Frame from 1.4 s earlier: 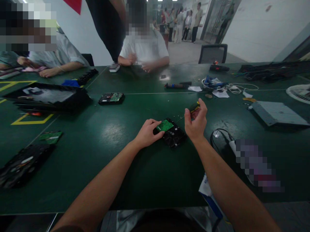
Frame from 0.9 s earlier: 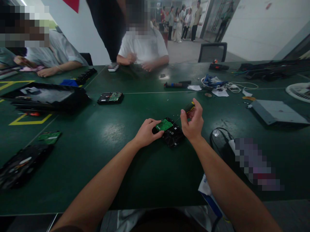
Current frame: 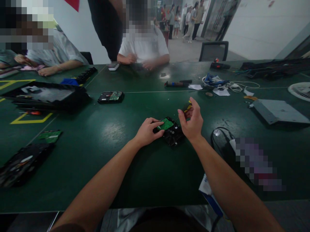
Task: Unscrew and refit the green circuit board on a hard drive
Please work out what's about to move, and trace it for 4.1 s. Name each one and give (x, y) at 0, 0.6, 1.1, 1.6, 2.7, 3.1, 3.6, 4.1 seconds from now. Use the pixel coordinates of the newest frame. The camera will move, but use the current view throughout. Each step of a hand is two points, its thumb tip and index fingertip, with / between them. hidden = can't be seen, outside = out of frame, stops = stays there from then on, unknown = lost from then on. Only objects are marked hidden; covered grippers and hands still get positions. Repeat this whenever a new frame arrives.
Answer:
right hand: (180, 112)/(190, 98) (177, 114)/(184, 99) (178, 114)/(185, 99) (179, 114)/(185, 99) (176, 114)/(185, 99) (175, 114)/(184, 102) (176, 114)/(183, 99) (176, 114)/(182, 99)

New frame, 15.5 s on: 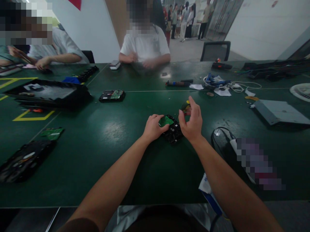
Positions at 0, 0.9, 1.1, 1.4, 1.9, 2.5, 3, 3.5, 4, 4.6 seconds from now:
yellow and black screwdriver: (185, 107) (185, 106) (184, 107) (184, 106) (183, 106) (185, 106) (184, 107) (185, 108) (194, 98) (207, 120)
right hand: (181, 112)/(190, 97) (182, 113)/(189, 98) (181, 112)/(189, 98) (182, 112)/(188, 98) (181, 112)/(188, 98) (181, 112)/(189, 98) (180, 113)/(188, 98) (180, 113)/(189, 98) (187, 104)/(204, 85) (202, 122)/(211, 105)

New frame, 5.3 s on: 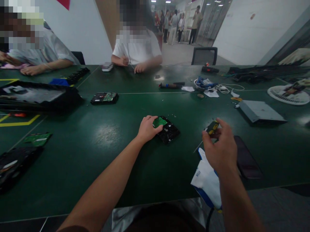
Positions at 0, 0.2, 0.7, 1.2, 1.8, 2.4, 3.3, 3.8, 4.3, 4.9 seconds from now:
yellow and black screwdriver: (209, 131) (193, 114) (186, 108) (181, 110) (181, 103) (179, 108) (178, 108) (178, 108) (179, 108) (176, 108)
right hand: (205, 131)/(217, 117) (188, 116)/(200, 99) (183, 107)/(194, 101) (179, 107)/(186, 102) (178, 102)/(189, 93) (175, 110)/(186, 99) (173, 112)/(183, 99) (173, 112)/(182, 98) (174, 112)/(184, 98) (172, 113)/(180, 98)

